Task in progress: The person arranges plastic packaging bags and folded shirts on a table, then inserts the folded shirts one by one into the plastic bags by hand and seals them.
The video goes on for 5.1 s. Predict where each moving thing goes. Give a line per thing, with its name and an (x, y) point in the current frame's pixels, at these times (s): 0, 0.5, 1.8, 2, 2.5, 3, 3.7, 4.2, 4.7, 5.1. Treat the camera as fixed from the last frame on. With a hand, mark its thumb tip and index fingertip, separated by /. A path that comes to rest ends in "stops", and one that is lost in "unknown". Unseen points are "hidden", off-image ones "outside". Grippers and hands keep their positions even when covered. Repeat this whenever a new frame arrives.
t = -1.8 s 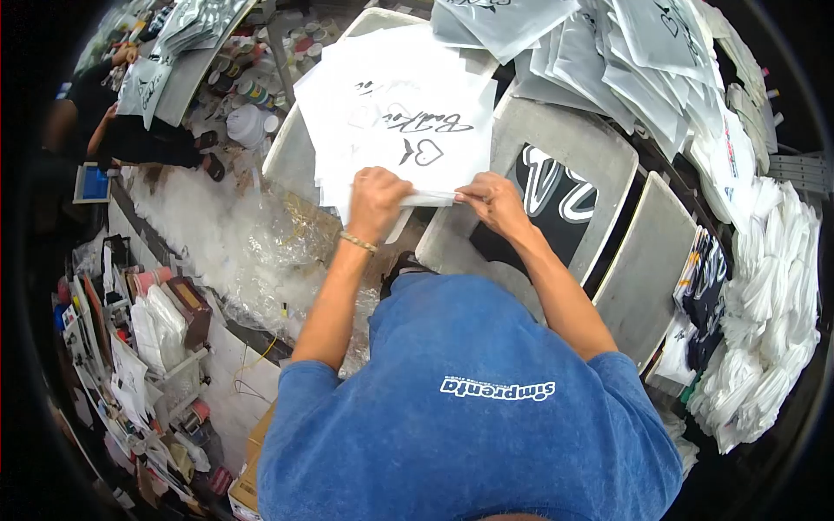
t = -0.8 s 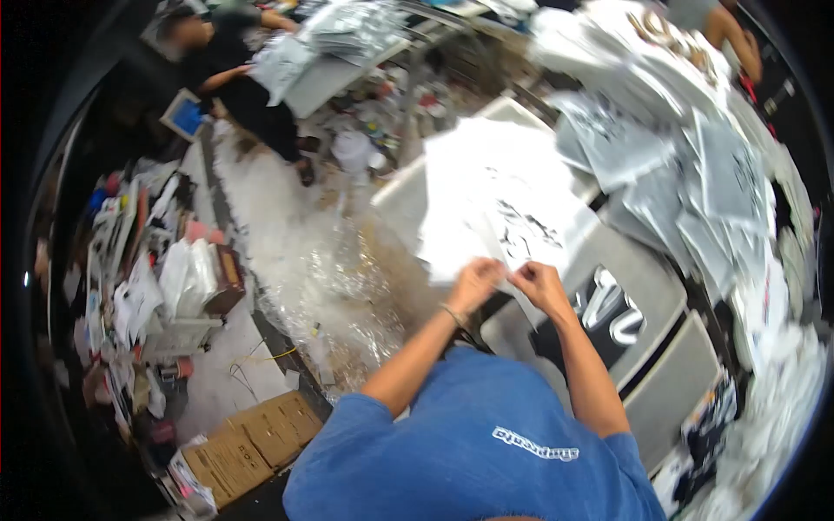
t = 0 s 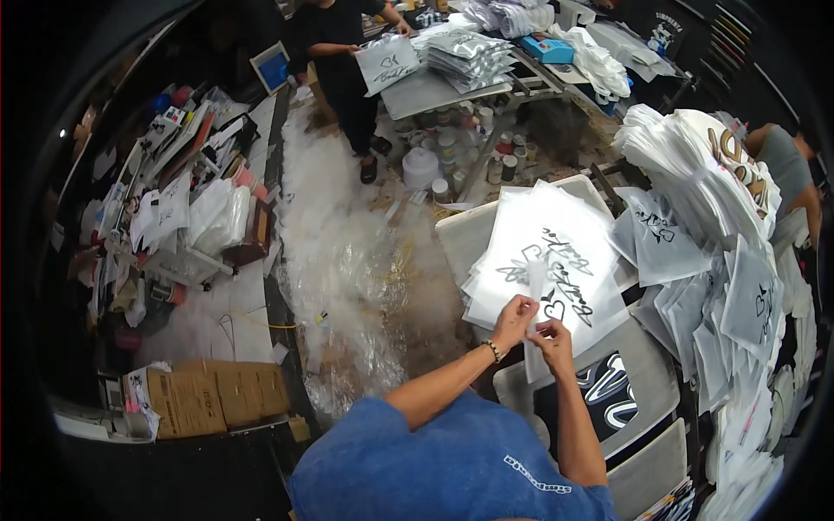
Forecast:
frosted plastic bag with black logo: (571, 310) (541, 333) (590, 329) (597, 347) (615, 331) (702, 377) (624, 399) (648, 402) (639, 413) (635, 430)
left hand: (535, 304)/(535, 308) (526, 315)/(522, 314) (576, 322)/(567, 300) (583, 320)/(584, 316) (620, 319)/(611, 316) (680, 305)/(685, 299) (530, 444)/(536, 439) unknown
right hand: (531, 329)/(539, 322) (555, 290)/(554, 289) (612, 279)/(610, 278) (620, 284)/(620, 282) (613, 349)/(619, 343) (721, 425)/(728, 419) (587, 437)/(596, 441) (613, 449)/(619, 452) (603, 449)/(614, 436) (589, 473)/(607, 456)

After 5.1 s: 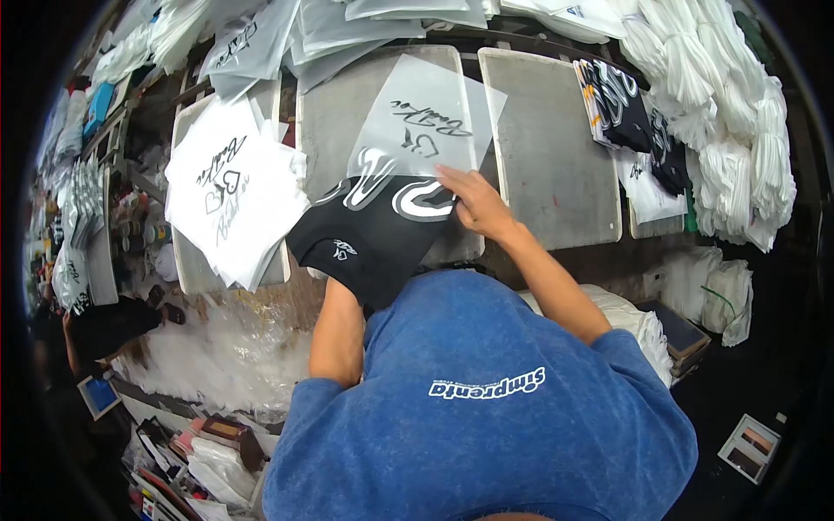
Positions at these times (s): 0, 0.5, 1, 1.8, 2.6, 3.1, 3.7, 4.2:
frosted plastic bag with black logo: (425, 124) (440, 127) (347, 131) (402, 133) (399, 137) (417, 153) (342, 174) (259, 42)
folded black printed shirt: hidden hidden hidden hidden (411, 140) (421, 149) (333, 154) hidden
right hand: (464, 196)/(444, 171) (405, 173)/(401, 160) (390, 195)/(371, 183) (452, 204)/(458, 200) (455, 205)/(456, 199) (486, 209)/(488, 197) (383, 142)/(384, 119) (375, 122)/(385, 95)

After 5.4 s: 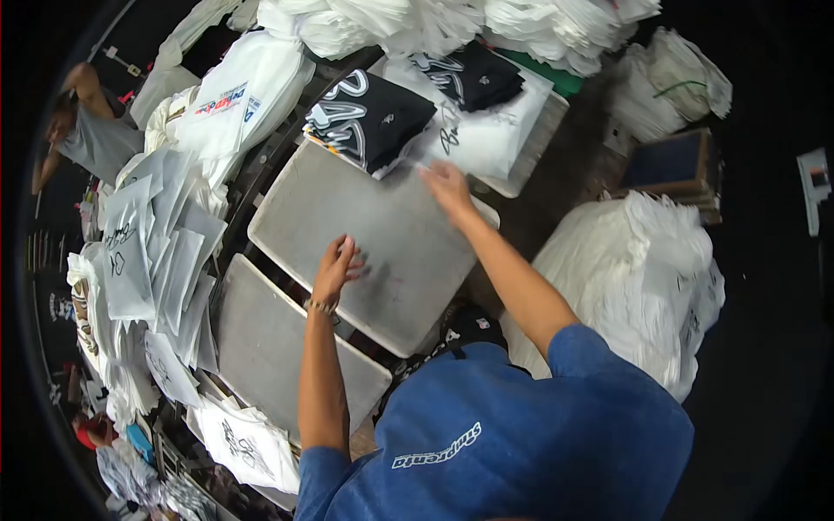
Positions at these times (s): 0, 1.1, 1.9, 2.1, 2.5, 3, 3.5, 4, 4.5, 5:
stack of folded shirts: (367, 124) (365, 121) (294, 366) stops
frosted plastic bag with black logo: (245, 443) (245, 443) (245, 443) (245, 443) (244, 443) (231, 456) (238, 460) (232, 470) (224, 446) (221, 446)
folded black printed shirt: (367, 120) (365, 112) (292, 367) (301, 362) stops
left hand: (347, 236)/(344, 234) (350, 132)/(359, 135) (285, 408)/(284, 414) (270, 442)/(263, 445) (269, 457)/(265, 456) (228, 473)/(225, 472) (207, 474)/(206, 475) (209, 474)/(205, 476) (212, 464)/(211, 458) (207, 461)/(193, 460)
right hand: (419, 170)/(430, 166) (385, 92)/(384, 105) (313, 366)/(317, 348) (294, 367)/(294, 349) (269, 450)/(256, 445) (224, 465)/(222, 460) (209, 452)/(206, 448) (206, 469)/(206, 464) (220, 467)/(219, 458) (210, 462)/(209, 461)

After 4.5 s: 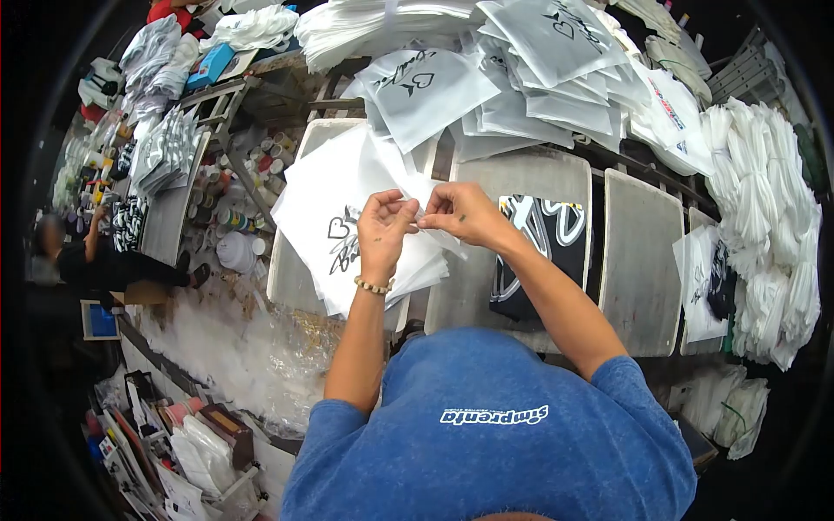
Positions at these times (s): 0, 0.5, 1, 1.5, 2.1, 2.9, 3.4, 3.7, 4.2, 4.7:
frosted plastic bag with black logo: (404, 202) (420, 203) (545, 125) (546, 209) (565, 216) (564, 227) (582, 231) (563, 248) (549, 249) (603, 277)
folded black printed shirt: (538, 258) (538, 258) (538, 258) (538, 258) (538, 258) (538, 258) (521, 250) (479, 292) (487, 341) (497, 302)
left hand: (412, 200)/(403, 192) (422, 194)/(424, 170) (460, 127)/(474, 84) (509, 254)/(495, 238) (553, 281)/(550, 270) (551, 356)/(546, 349) (561, 246)/(572, 241) (504, 284)/(516, 275) (483, 331)/(496, 321) (503, 298)/(517, 288)
right hand: (423, 217)/(435, 213) (453, 208)/(450, 204) (642, 139)/(647, 126) (591, 247)/(592, 253) (593, 261)/(590, 270) (577, 276)/(578, 283) (592, 268)/(594, 270) (596, 288)/(601, 290) (571, 303)/(563, 286) (568, 330)/(565, 310)

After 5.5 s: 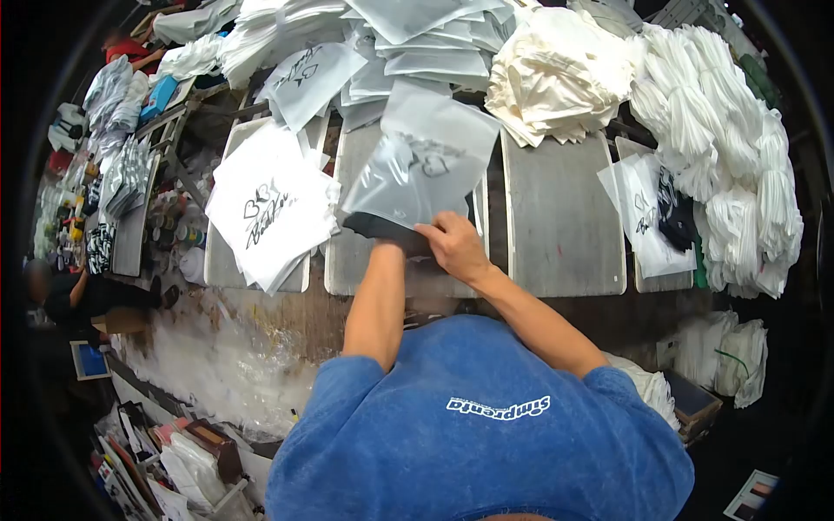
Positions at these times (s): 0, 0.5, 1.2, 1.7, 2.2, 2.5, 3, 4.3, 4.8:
frosted plastic bag with black logo: (424, 159) (419, 186) (421, 188) (454, 181) (561, 216) stops
folded black printed shirt: (401, 195) (419, 188) (422, 190) (455, 181) (560, 213) stops
frosted plastic bag with black logo: (270, 206) (270, 206) (270, 206) (270, 206) (270, 206) (269, 203) (368, 200) (411, 177) (424, 189)
left hand: (385, 177)/(399, 166) (409, 243)/(421, 243) (449, 256)/(448, 263) (402, 227)/(405, 230) (303, 227)/(291, 217) (298, 234)/(291, 225) (362, 169)/(363, 170) (369, 205)/(368, 210) (395, 223)/(391, 217)
right hand: (429, 242)/(418, 233) (456, 246)/(465, 237) (459, 251)/(461, 256) (532, 205)/(529, 207) (612, 257)/(615, 260) (556, 211)/(560, 212) (406, 210)/(410, 185) (412, 242)/(418, 240) (392, 213)/(397, 212)

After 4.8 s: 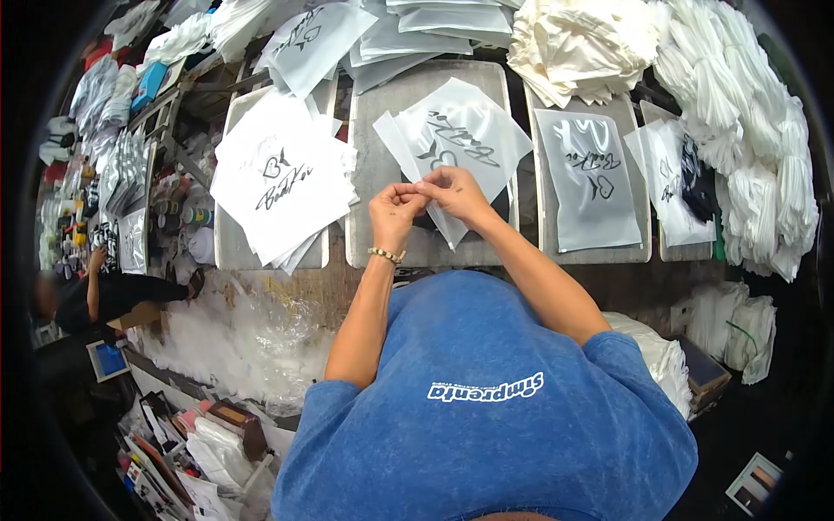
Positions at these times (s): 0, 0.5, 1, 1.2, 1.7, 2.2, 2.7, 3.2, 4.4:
frosted plastic bag with black logo: (453, 154) (454, 158) (466, 125) (476, 112) (478, 130) (488, 139) (490, 133) (462, 108) (479, 127)
folded black printed shirt: (456, 176) (456, 176) (456, 176) (456, 176) (456, 176) (456, 176) (485, 202) (445, 170) (449, 210)
left hand: (423, 192)/(418, 185) (423, 197)/(414, 193) (434, 120)/(430, 103) (402, 82)/(398, 82) (405, 185)/(391, 175) (448, 184)/(446, 175) (452, 177)/(447, 172) (450, 129)/(456, 117) (460, 205)/(453, 172)
right hand: (420, 181)/(425, 179) (433, 213)/(433, 191) (486, 144)/(469, 134) (545, 101)/(537, 85) (498, 190)/(514, 187) (499, 194)/(513, 198) (500, 188)/(511, 187) (485, 162)/(492, 155) (493, 208)/(479, 179)

